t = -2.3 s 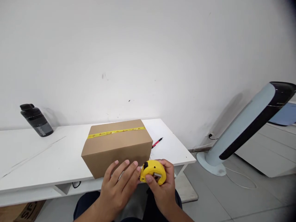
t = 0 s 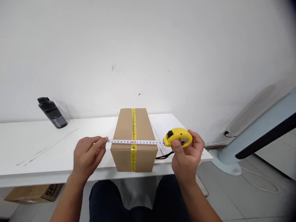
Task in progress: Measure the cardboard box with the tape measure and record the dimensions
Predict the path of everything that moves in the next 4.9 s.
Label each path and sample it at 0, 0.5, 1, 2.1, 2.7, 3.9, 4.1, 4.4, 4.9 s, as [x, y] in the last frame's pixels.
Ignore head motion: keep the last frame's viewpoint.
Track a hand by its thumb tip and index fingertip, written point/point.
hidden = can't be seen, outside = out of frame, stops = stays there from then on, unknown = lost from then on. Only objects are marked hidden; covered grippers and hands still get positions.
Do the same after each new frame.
cardboard box with yellow tape: [134, 139] [134, 139] [134, 139] [134, 139] [134, 139] [138, 145] stops
yellow tape measure: [178, 138] [171, 142] [171, 142] [171, 142] [164, 184] [124, 209] [146, 202] [149, 188] [182, 149]
left hand: [102, 145]/[108, 139] [113, 151]/[114, 142] [114, 151]/[115, 143] [114, 150]/[115, 144] [151, 197]/[151, 191] [126, 164]/[127, 154] [127, 198]/[126, 181] [131, 209]/[141, 206] [107, 162]/[112, 155]
right hand: [174, 141]/[186, 133] [167, 145]/[178, 136] [167, 145]/[178, 136] [167, 146]/[176, 135] [163, 190]/[166, 171] [125, 209]/[119, 200] [148, 204]/[138, 184] [150, 202]/[146, 173] [186, 152]/[187, 138]

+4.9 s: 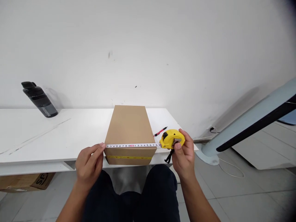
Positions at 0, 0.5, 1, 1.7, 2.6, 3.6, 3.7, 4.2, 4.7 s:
yellow tape measure: [173, 139] [170, 144] [170, 143] [159, 132] [140, 183] [127, 117] stops
red and black pen: [160, 131] [160, 131] [160, 131] [160, 131] [160, 131] [166, 130] [165, 140] [171, 133] [168, 136]
left hand: [100, 150]/[104, 144] [104, 151]/[106, 145] [103, 148]/[106, 144] [101, 134]/[104, 131] [145, 194]/[145, 176] [135, 122]/[127, 112] [134, 121]/[127, 112] [135, 119]/[127, 112] [134, 119]/[127, 112]
right hand: [176, 142]/[178, 129] [172, 150]/[174, 138] [172, 148]/[175, 137] [160, 137]/[163, 125] [148, 184]/[141, 170] [165, 132]/[165, 133] [162, 134]/[166, 138] [163, 128]/[159, 137] [159, 133]/[159, 140]

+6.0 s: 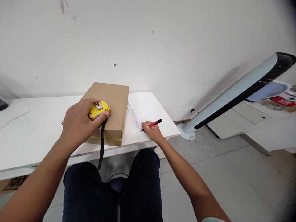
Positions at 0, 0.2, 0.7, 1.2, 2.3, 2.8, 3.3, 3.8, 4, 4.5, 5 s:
yellow tape measure: [99, 110] [99, 110] [100, 110] [100, 110] [100, 115] [80, 208] [106, 178] [131, 148] [140, 137] [133, 128] [133, 125]
red and black pen: [152, 125] [152, 124] [153, 124] [154, 124] [154, 126] [135, 123] [135, 126] stops
left hand: [107, 111]/[99, 102] [107, 111]/[99, 102] [107, 111]/[99, 102] [107, 111]/[100, 102] [102, 121]/[103, 106] [77, 215]/[69, 197] unknown
right hand: [142, 123]/[143, 130] [142, 123]/[143, 130] [143, 122]/[144, 130] [143, 122]/[144, 130] [150, 118]/[143, 122] [141, 124]/[141, 118] unknown

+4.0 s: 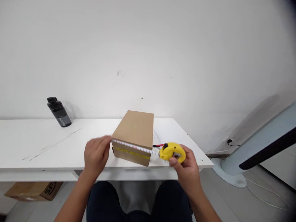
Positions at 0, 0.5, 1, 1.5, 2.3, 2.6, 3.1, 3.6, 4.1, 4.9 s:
cardboard box with yellow tape: [135, 137] [135, 137] [135, 137] [135, 137] [135, 133] [131, 137] [128, 140] stops
yellow tape measure: [173, 152] [165, 145] [164, 143] [176, 169] [177, 175] [193, 173] [153, 173] [176, 137] [170, 129] [170, 130]
left hand: [109, 143]/[113, 138] [109, 138]/[114, 134] [116, 138]/[114, 136] [128, 163]/[129, 164] [162, 153]/[160, 143] [123, 152]/[128, 141] [133, 189]/[135, 176] [97, 150]/[94, 145] [100, 153]/[101, 142] [102, 153]/[101, 143]
right hand: [169, 158]/[174, 147] [162, 148]/[167, 138] [162, 146]/[165, 135] [176, 170]/[174, 160] [179, 174]/[176, 170] [193, 172]/[191, 170] [155, 176]/[159, 162] unknown

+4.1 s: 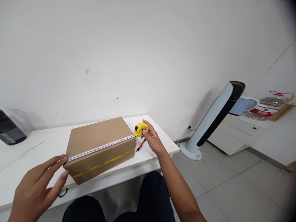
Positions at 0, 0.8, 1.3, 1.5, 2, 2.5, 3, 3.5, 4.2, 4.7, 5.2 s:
cardboard box with yellow tape: [100, 149] [100, 149] [100, 149] [100, 149] [100, 149] [100, 149] [103, 146] [104, 147] [104, 144] stops
yellow tape measure: [142, 129] [141, 129] [142, 129] [145, 135] [132, 197] [130, 197] [132, 165] [148, 152] [137, 132] [128, 164] [135, 145]
left hand: [65, 172]/[66, 158] [69, 171]/[67, 158] [68, 170]/[67, 162] [68, 180]/[69, 177] outside [124, 216]/[119, 203] [88, 185]/[80, 171] [83, 182]/[64, 169] [87, 166]/[73, 151] [115, 184]/[118, 172] [101, 127]/[111, 125]
right hand: [143, 130]/[142, 121] [143, 131]/[141, 121] [143, 131]/[142, 121] [149, 137]/[147, 126] [134, 201]/[131, 185] [130, 197]/[132, 174] [132, 160]/[134, 149] [149, 146]/[142, 136] [137, 127]/[134, 124] [132, 163]/[131, 149] [130, 150]/[140, 138]

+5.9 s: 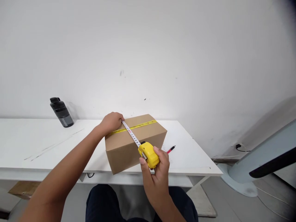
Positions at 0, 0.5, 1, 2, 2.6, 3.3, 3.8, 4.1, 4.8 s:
cardboard box with yellow tape: [134, 142] [134, 142] [134, 142] [134, 142] [134, 142] [134, 142] [131, 136] [126, 127] [126, 127]
yellow tape measure: [149, 154] [138, 161] [134, 168] [137, 166] [127, 152] [167, 177] [154, 157] [141, 151] [129, 157]
left hand: [121, 121]/[124, 122] [121, 120]/[125, 122] [124, 121]/[125, 123] [125, 121]/[123, 122] [124, 120]/[120, 122] [135, 206]/[142, 197] [142, 171]/[143, 157] [130, 155]/[126, 146] [132, 160]/[130, 150]
right hand: [144, 160]/[153, 148] [132, 165]/[141, 156] [129, 172]/[135, 162] [132, 171]/[138, 161] [126, 156]/[131, 150] [174, 176]/[166, 167] [158, 157]/[153, 147] [141, 151]/[140, 145] [147, 148]/[145, 141]

